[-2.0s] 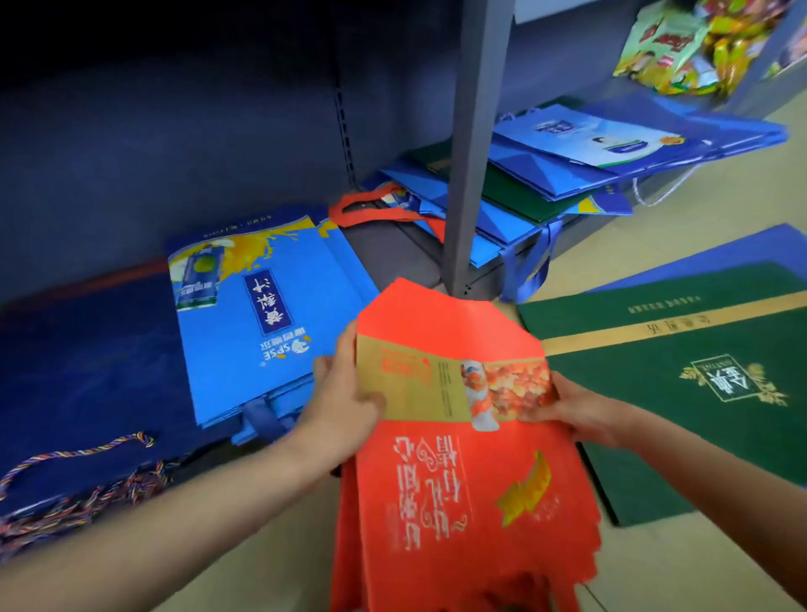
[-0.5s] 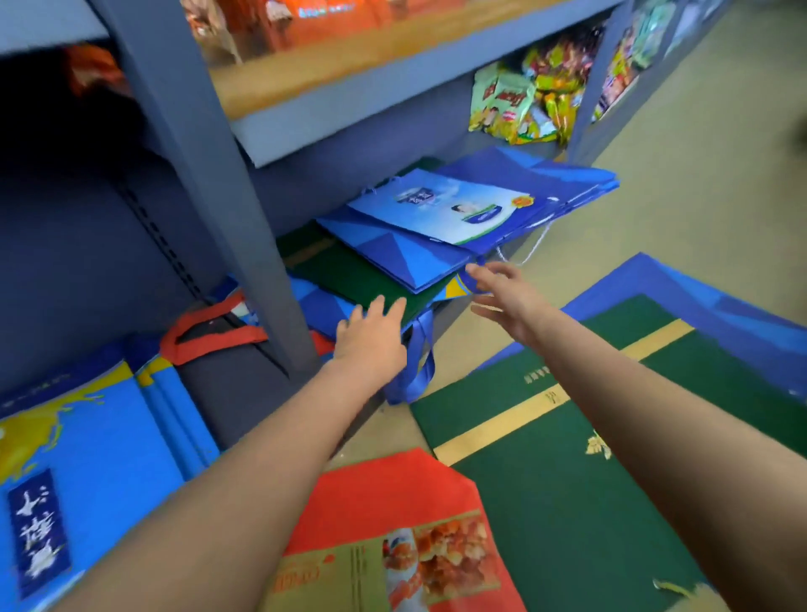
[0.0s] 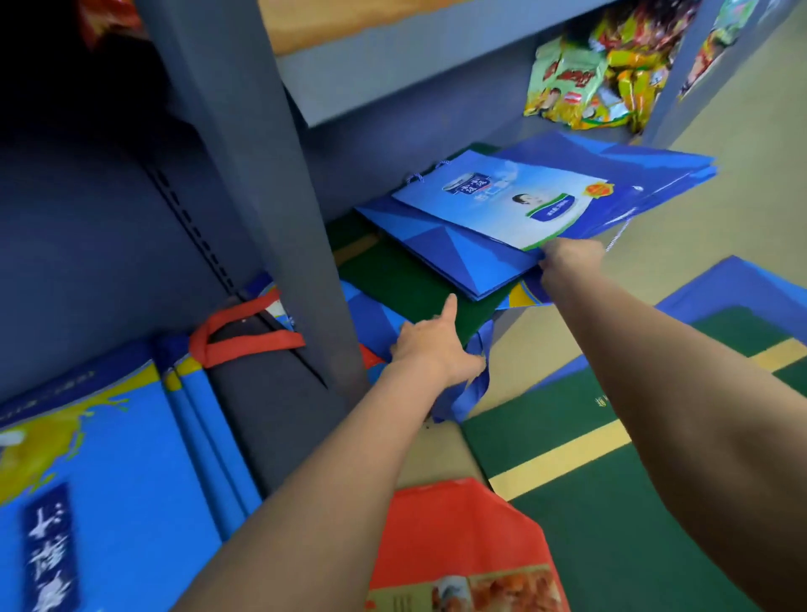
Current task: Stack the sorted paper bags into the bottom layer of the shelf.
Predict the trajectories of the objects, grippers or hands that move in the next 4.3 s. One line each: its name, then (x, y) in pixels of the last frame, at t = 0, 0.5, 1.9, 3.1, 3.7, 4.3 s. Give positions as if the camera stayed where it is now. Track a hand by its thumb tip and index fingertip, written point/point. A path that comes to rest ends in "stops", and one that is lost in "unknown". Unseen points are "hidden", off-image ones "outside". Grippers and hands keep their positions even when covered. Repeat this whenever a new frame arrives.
light blue almond drink paper bag: (502, 198) (546, 254) (719, 595) outside outside outside
dark blue geometric paper bags with white cords: (536, 212) (562, 304) (714, 446) outside stops
left hand: (474, 353)/(446, 285) (496, 349)/(449, 289) (517, 580)/(530, 554) outside outside outside
right hand: (558, 238)/(565, 233) (676, 334)/(715, 328) outside outside/(358, 607) outside/(246, 570) outside

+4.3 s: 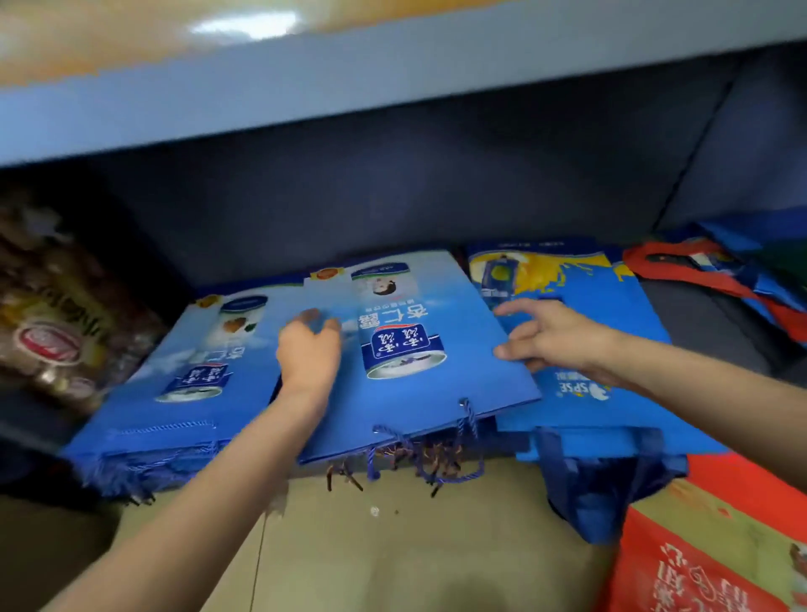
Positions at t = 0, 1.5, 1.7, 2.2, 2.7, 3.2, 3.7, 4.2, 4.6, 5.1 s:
left hand: (325, 318)/(313, 309) outside outside outside outside outside outside outside outside outside
right hand: (492, 353)/(487, 318) outside outside outside outside outside unknown

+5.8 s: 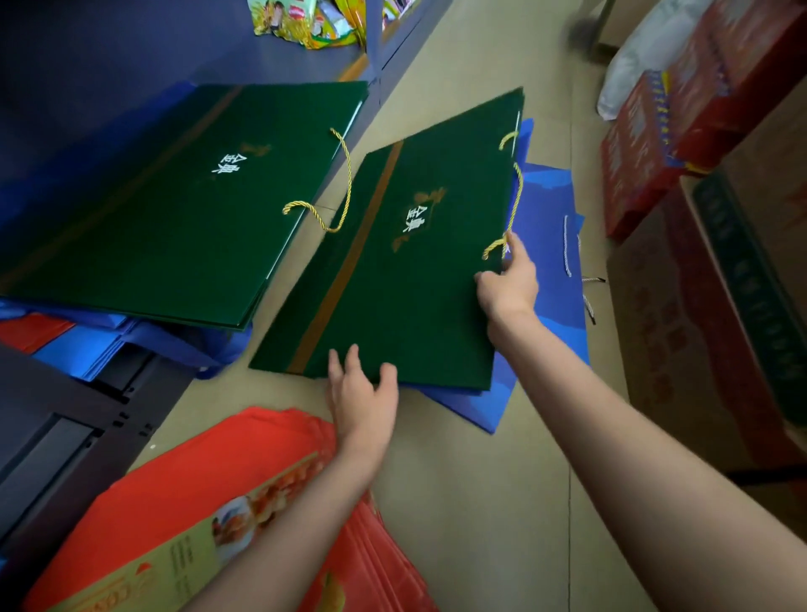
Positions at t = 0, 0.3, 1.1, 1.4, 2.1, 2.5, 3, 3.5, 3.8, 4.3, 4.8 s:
dark blue geometric paper bags with white cords: (435, 394) (473, 345) (414, 325) (414, 325) (414, 325) (414, 325) hidden hidden hidden hidden hidden
green paper bag with gold stripe: (403, 259) (490, 243) (493, 256) (493, 256) hidden hidden hidden hidden hidden hidden hidden
green paper bag with gold stripe: (189, 196) (189, 196) (189, 196) (239, 184) (499, 244) (543, 308) stops
dark blue geometric paper bag with white cords: hidden hidden outside outside outside outside (225, 234) (486, 255) (452, 237) stops
left hand: (380, 362)/(350, 341) (431, 350)/(410, 333) (202, 363)/(177, 301) (195, 365)/(171, 303) (322, 312)/(327, 252) (206, 273)/(219, 229) (297, 364)/(298, 312) (222, 358)/(219, 304) (178, 361)/(180, 305) (153, 339)/(147, 279) (147, 354)/(130, 300)
right hand: (488, 281)/(508, 232) (586, 275)/(609, 258) (249, 283)/(296, 260) (373, 251)/(381, 210) (584, 336)/(612, 327) (428, 293)/(451, 285) (412, 291)/(402, 273) (574, 333)/(588, 318) (452, 310)/(477, 285) (322, 268)/(352, 242) (240, 217)/(271, 195)

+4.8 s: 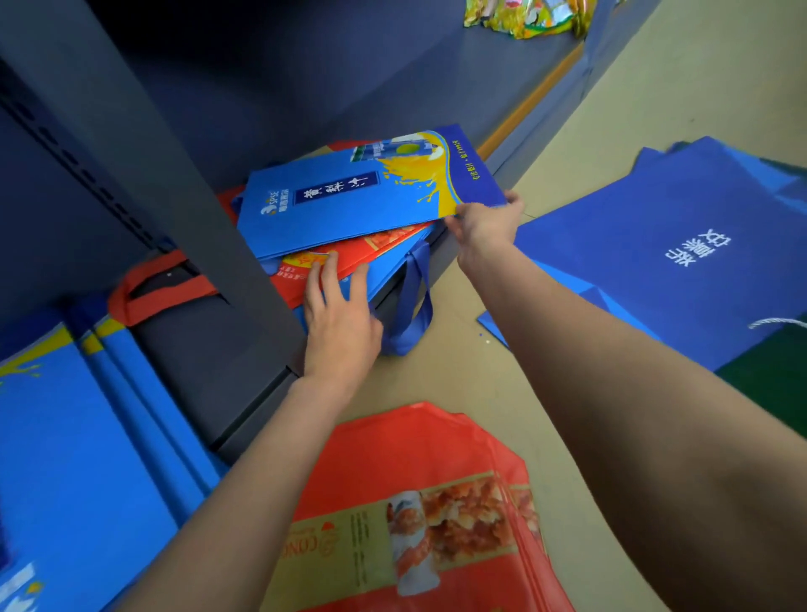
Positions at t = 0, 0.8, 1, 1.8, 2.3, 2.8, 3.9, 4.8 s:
blue and yellow pear juice bag: (366, 192) outside outside outside outside outside outside (50, 453)
left hand: (356, 331)/(354, 279) (541, 419)/(515, 358) (532, 466)/(504, 401) (289, 607)/(250, 536) outside outside outside (18, 607)/outside
right hand: (459, 213)/(492, 193) (750, 454)/(780, 390) (651, 486)/(728, 447) (440, 486)/(485, 384) (226, 583)/(210, 499) (134, 549)/(139, 452) outside/(68, 585) (217, 529)/(200, 428)

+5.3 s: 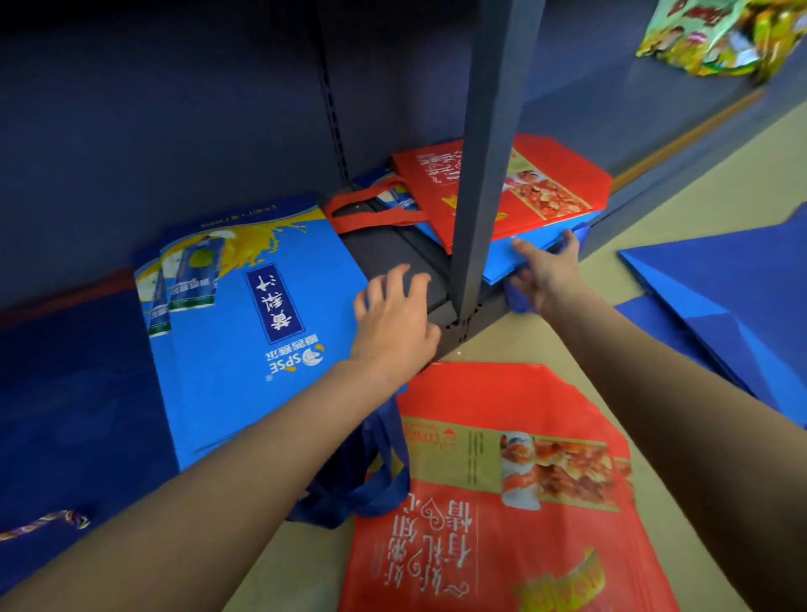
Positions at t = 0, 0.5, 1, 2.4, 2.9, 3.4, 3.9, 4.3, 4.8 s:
blue and yellow pear juice bag: (517, 250) (633, 274) (611, 424) (492, 468) (296, 363) (291, 315) (266, 302) stops
red congee tote bag: (504, 187) (585, 206) (682, 329) (583, 452) (583, 452) (583, 452) (583, 452) (617, 421) (551, 486)
left hand: (424, 316)/(424, 269) (501, 339)/(512, 307) (647, 440)/(658, 392) (478, 450)/(494, 342) (122, 405)/(103, 343) (257, 483)/(222, 376) (347, 435)/(369, 365) (429, 472)/(461, 414) (485, 398)/(500, 353)
right hand: (510, 240)/(555, 231) (666, 273)/(703, 249) (704, 490)/(715, 504) (555, 391)/(586, 358) (341, 312)/(348, 286) (380, 413)/(357, 316) (468, 373)/(472, 338) (551, 467)/(544, 430) (646, 399)/(609, 422)

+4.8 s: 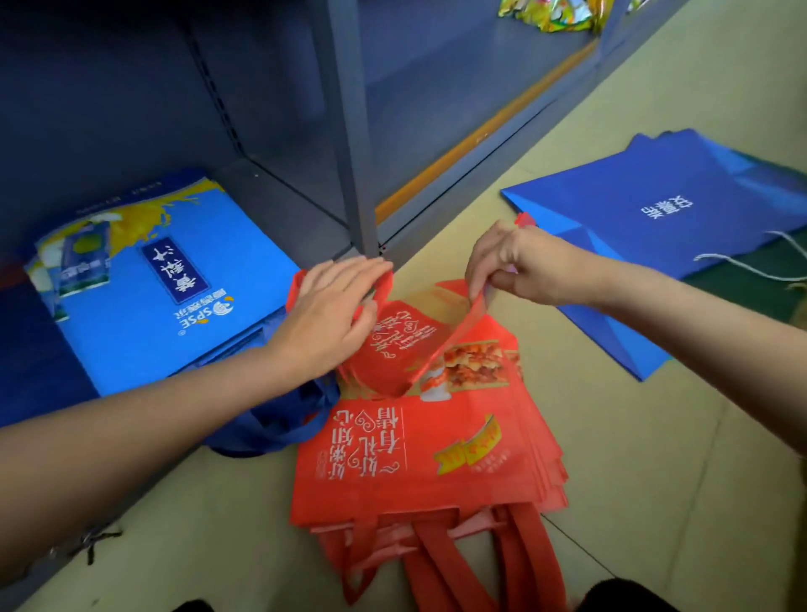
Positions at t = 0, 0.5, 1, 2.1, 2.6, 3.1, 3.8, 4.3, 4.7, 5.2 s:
stack of red tote bags: (422, 429) (422, 429) (436, 444) (435, 427) (520, 374) (501, 353) (515, 108) (434, 131) (461, 117) (423, 117)
red congee tote bag: (410, 331) (449, 364) (460, 395) (436, 414) (522, 362) (507, 341) (521, 88) (434, 115) (465, 104) (423, 106)
left hand: (376, 301)/(388, 269) (385, 453)/(400, 404) (375, 392)/(363, 345) (389, 425)/(342, 364) (452, 388)/(404, 342) (432, 337)/(403, 320) (423, 131)/(393, 97) (383, 158)/(359, 144) (499, 193)/(476, 142) (447, 177)/(419, 120)
right hand: (494, 279)/(470, 300) (521, 357)/(524, 345) (540, 389)/(528, 337) (477, 386)/(498, 324) (561, 368)/(601, 323) (548, 346)/(581, 299) (556, 131)/(588, 54) (468, 122)/(468, 71) (523, 177)/(490, 124) (482, 131)/(459, 103)

